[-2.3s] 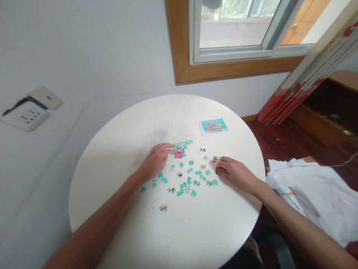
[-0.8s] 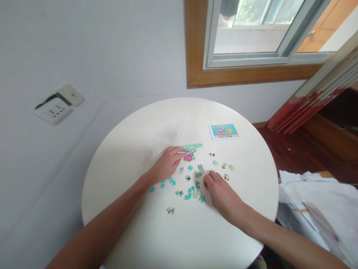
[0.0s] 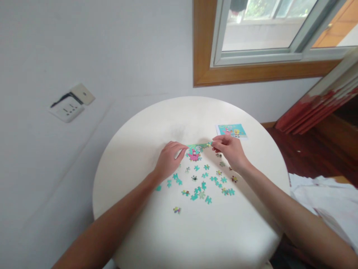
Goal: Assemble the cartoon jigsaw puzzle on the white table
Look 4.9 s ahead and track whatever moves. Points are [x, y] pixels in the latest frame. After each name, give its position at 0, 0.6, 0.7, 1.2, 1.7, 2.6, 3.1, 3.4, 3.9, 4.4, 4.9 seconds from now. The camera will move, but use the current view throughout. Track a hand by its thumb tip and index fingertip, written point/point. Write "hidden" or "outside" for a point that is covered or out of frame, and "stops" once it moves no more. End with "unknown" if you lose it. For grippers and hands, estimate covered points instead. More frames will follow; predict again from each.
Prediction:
yellow and pink puzzle piece: [177, 210] [177, 210] [177, 210] [177, 210] [177, 210] [183, 204] [187, 200] stops
left hand: [186, 150]/[189, 150] [161, 136]/[165, 136] [163, 137]/[167, 138] [167, 140]/[172, 140] [171, 143]/[176, 143] [166, 140]/[170, 140] [182, 151]/[185, 152] [184, 152]/[186, 154] stops
right hand: [212, 144]/[212, 142] [220, 188]/[217, 192] [220, 189]/[218, 194] [204, 189]/[200, 191] [192, 192]/[190, 195] [187, 216]/[183, 207] [200, 218]/[191, 203] [238, 169]/[228, 158] [239, 152]/[236, 152] [242, 161]/[238, 160] [236, 175]/[229, 175]

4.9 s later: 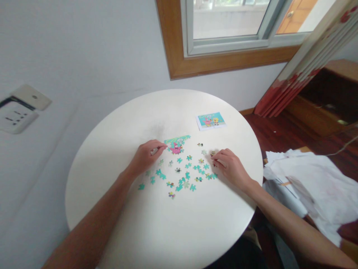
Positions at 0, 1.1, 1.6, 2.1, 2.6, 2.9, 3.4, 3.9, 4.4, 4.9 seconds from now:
yellow-green puzzle piece: [201, 161] [199, 160] [198, 158] [199, 154] [198, 155] [198, 155] [175, 150] [176, 151] stops
left hand: [164, 148]/[167, 150] [165, 149]/[168, 150] [166, 150]/[170, 150] [166, 149]/[170, 150] [164, 148]/[167, 149] [164, 147]/[167, 149] [174, 157]/[174, 151] [172, 159]/[174, 154] [177, 159]/[178, 153] [177, 158]/[178, 157]
right hand: [215, 161]/[210, 162] [202, 163]/[198, 163] [201, 160]/[197, 160] [203, 157]/[198, 156] [201, 158]/[199, 160] [203, 159]/[200, 161] [178, 153]/[178, 150] [183, 148]/[175, 147] stops

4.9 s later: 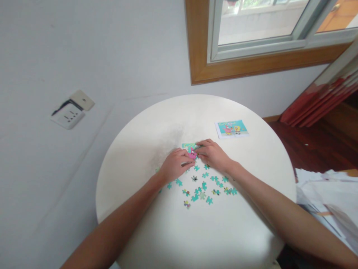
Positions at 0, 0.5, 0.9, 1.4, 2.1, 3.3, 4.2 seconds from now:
left hand: [194, 165]/[195, 164] [189, 161]/[195, 162] [183, 153]/[185, 151] [189, 158]/[190, 156] [179, 148]/[181, 147] [187, 172]/[189, 171] [186, 173]/[187, 170]
right hand: [199, 155]/[193, 153] [199, 155]/[193, 154] [200, 152]/[193, 151] [199, 153]/[195, 151] [212, 145]/[208, 144] [220, 142]/[218, 144] [215, 146]/[213, 147]

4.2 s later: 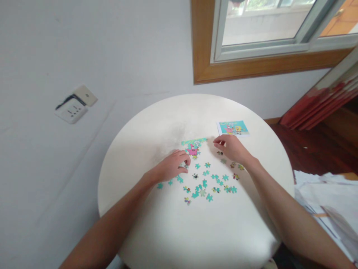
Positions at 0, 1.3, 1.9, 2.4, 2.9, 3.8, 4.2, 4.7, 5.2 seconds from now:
pale teal and pink puzzle piece: [186, 166] [192, 154] [198, 154] stops
left hand: [187, 170]/[188, 168] [193, 155]/[191, 153] [192, 160]/[198, 159] [191, 159]/[199, 159] [190, 159]/[199, 158] [189, 157]/[197, 156] [195, 162]/[200, 157] [192, 155]/[195, 148] [195, 162]/[200, 154]
right hand: [216, 145]/[214, 146] [198, 161]/[195, 161] [200, 158]/[198, 160] [200, 159]/[198, 162] [205, 154]/[201, 157] [211, 154]/[199, 156] [225, 138]/[218, 140] [224, 143]/[219, 143] [229, 140]/[226, 140]

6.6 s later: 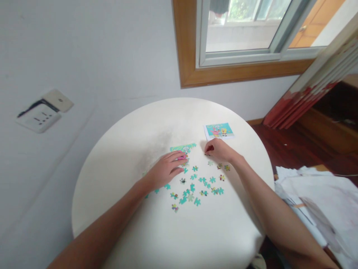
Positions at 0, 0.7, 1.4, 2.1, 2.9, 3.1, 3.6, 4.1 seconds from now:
teal puzzle piece with yellow tip: [215, 191] [215, 191] [215, 191] [215, 189] [191, 154] stops
left hand: [184, 169]/[189, 162] [178, 160]/[184, 154] [172, 154]/[175, 154] [173, 155]/[176, 156] [184, 165]/[188, 162] stops
right hand: [209, 153]/[206, 155] [215, 143]/[213, 144] [211, 146]/[210, 147] [218, 193]/[215, 192] [191, 152]/[192, 154] [190, 154]/[190, 157] [192, 154]/[192, 157] [200, 148]/[195, 149]

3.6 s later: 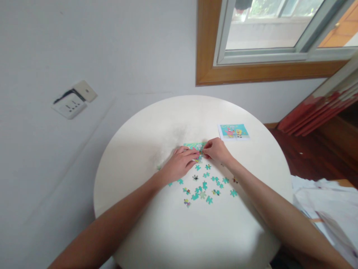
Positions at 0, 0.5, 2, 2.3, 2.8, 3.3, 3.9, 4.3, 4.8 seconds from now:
yellow puzzle piece with dark markings: [233, 167] [233, 167] [233, 167] [233, 167] [233, 167] [232, 165] [227, 156] [206, 150] [207, 151]
left hand: [197, 162]/[201, 159] [197, 162]/[201, 158] [193, 156]/[199, 152] [193, 155]/[198, 152] [194, 155]/[199, 153] [198, 161]/[202, 154] stops
right hand: [205, 152]/[205, 154] [214, 147]/[208, 147] [227, 146]/[225, 148] [228, 144]/[225, 146] [236, 164]/[237, 161] [231, 170]/[232, 165] [227, 156]/[226, 157] [207, 149]/[205, 150] [206, 149]/[206, 151]

